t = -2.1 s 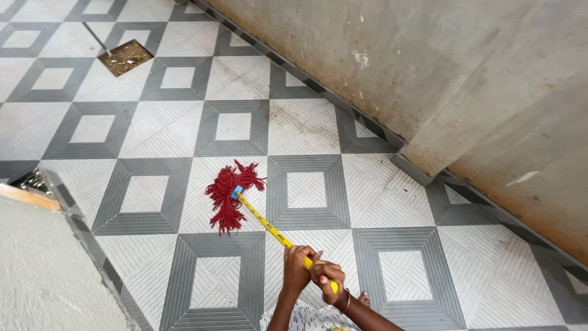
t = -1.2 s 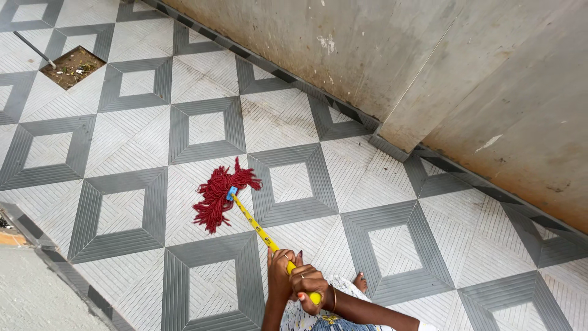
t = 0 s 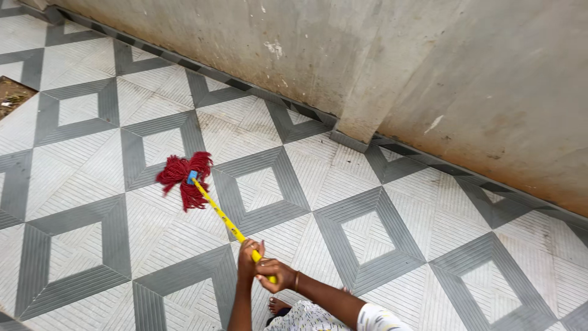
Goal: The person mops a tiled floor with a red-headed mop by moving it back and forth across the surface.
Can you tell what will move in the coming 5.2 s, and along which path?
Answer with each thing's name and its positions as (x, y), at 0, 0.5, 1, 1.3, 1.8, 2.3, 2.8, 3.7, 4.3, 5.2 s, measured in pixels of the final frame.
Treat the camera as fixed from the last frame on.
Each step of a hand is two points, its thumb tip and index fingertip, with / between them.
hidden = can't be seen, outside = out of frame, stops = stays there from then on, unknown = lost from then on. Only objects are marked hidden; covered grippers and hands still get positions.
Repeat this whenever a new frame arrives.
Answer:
red string mop with yellow handle: (227, 222) (297, 254) (420, 272) (465, 311) (376, 317) (269, 224) (280, 243) outside outside outside
left hand: (263, 242)/(256, 251) (306, 262)/(304, 273) (446, 302)/(427, 299) outside outside (307, 255)/(300, 243) (313, 271)/(303, 236) outside outside outside
right hand: (259, 277)/(262, 279) outside outside outside outside (349, 260)/(342, 254) (348, 258)/(337, 251) outside outside outside

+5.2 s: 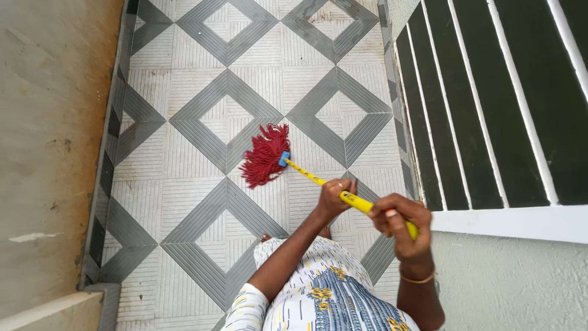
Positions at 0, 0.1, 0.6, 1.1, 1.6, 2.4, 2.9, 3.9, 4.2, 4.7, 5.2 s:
red string mop with yellow handle: (318, 180) (329, 180) (364, 215) (284, 186) (261, 178) (431, 192) (394, 218) (273, 176) (341, 167) (438, 190) (399, 223)
left hand: (357, 183)/(346, 193) (371, 188)/(358, 196) (418, 264)/(422, 255) (332, 205)/(329, 199) (316, 203)/(293, 179) (471, 233)/(459, 228) (476, 270)/(453, 267) (314, 192)/(298, 168) (384, 197)/(366, 156) (482, 239)/(474, 225) (482, 292)/(468, 278)
right hand: (391, 209)/(376, 215) (408, 212)/(389, 216) (548, 316)/(525, 311) (412, 199)/(396, 190) (323, 189)/(319, 204) outside/(541, 267) outside/(576, 312) (347, 167)/(338, 179) (450, 155)/(433, 167) (573, 271)/(551, 265) outside

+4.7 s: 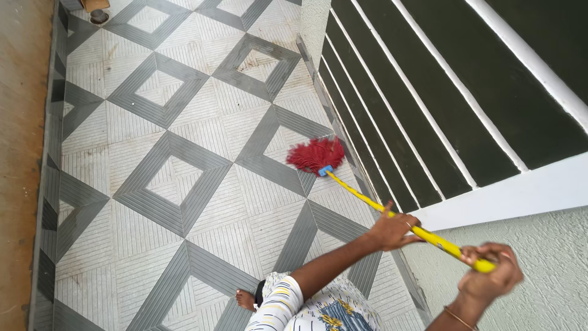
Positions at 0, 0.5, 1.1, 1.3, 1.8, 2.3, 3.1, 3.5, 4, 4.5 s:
red string mop with yellow handle: (371, 203) (351, 244) (187, 247) (184, 251) (296, 198) (370, 204) (241, 240) (174, 260) (257, 214) (333, 196)
left hand: (424, 241)/(417, 227) (441, 294)/(430, 282) (240, 233)/(234, 228) (236, 234)/(222, 223) (338, 212)/(331, 185) (412, 242)/(403, 227) (302, 238)/(298, 234) (232, 238)/(226, 243) (306, 208)/(298, 207) (369, 212)/(366, 210)
right hand: (500, 253)/(480, 252) (576, 316)/(552, 309) (272, 205)/(265, 215) (253, 209)/(249, 223) (377, 185)/(365, 200) (481, 239)/(459, 239) (365, 213)/(357, 218) (257, 216)/(251, 229) (322, 183)/(317, 203) (393, 209)/(381, 220)

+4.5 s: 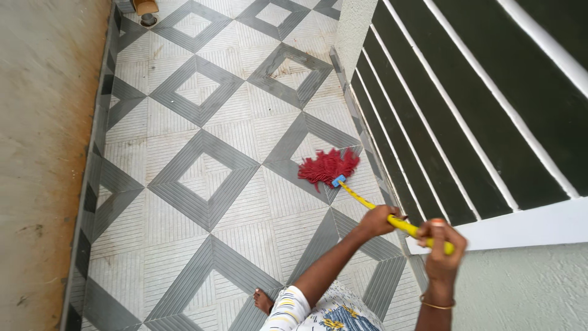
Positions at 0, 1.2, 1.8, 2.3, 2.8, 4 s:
red string mop with yellow handle: (368, 204) (205, 238) (290, 224) (401, 228) (377, 233) (326, 224)
left hand: (401, 224)/(397, 221) (254, 243)/(245, 233) (344, 241)/(326, 210) (470, 258)/(470, 254) (458, 258)/(437, 260) (390, 250)/(357, 209)
right hand: (437, 221)/(423, 231) (276, 234)/(275, 245) (382, 210)/(373, 218) unknown

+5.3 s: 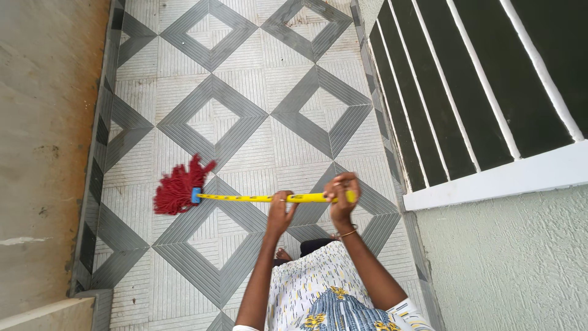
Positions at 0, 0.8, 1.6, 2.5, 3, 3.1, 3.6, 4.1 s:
red string mop with yellow handle: (253, 199) (373, 200) (443, 241) (290, 218) (417, 217) (439, 224) (439, 232) (323, 218)
left hand: (299, 202)/(292, 196) (434, 225)/(423, 195) (541, 282)/(511, 273) (355, 232)/(324, 206) (493, 235)/(478, 210) (517, 226)/(506, 228) (535, 238)/(515, 249) (372, 210)/(368, 210)
right hand: (337, 182)/(337, 182) (495, 208)/(490, 205) unknown

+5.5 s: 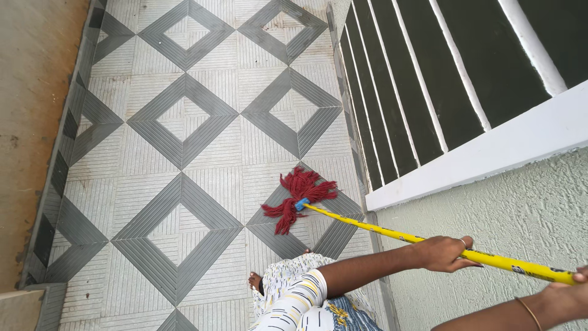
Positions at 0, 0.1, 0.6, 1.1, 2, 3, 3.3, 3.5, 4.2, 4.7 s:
red string mop with yellow handle: (386, 232) (381, 230) (257, 204) (222, 213) (412, 241) (211, 230) (249, 218) (305, 205) (403, 238) (295, 214)
left hand: (475, 266)/(462, 255) (466, 260)/(454, 249) (308, 207)/(302, 200) (292, 224)/(262, 202) (510, 293)/(495, 285) (270, 232)/(255, 219) (316, 227)/(288, 198) (365, 240)/(348, 192) (482, 277)/(465, 272) (355, 221)/(349, 211)
right hand: outside/(587, 269) (587, 262)/(583, 262) (357, 188)/(350, 191) (295, 205)/(290, 211) outside/(580, 278) (287, 215)/(283, 221) (329, 191)/(322, 198) (411, 189)/(399, 195) outside (424, 199)/(417, 201)

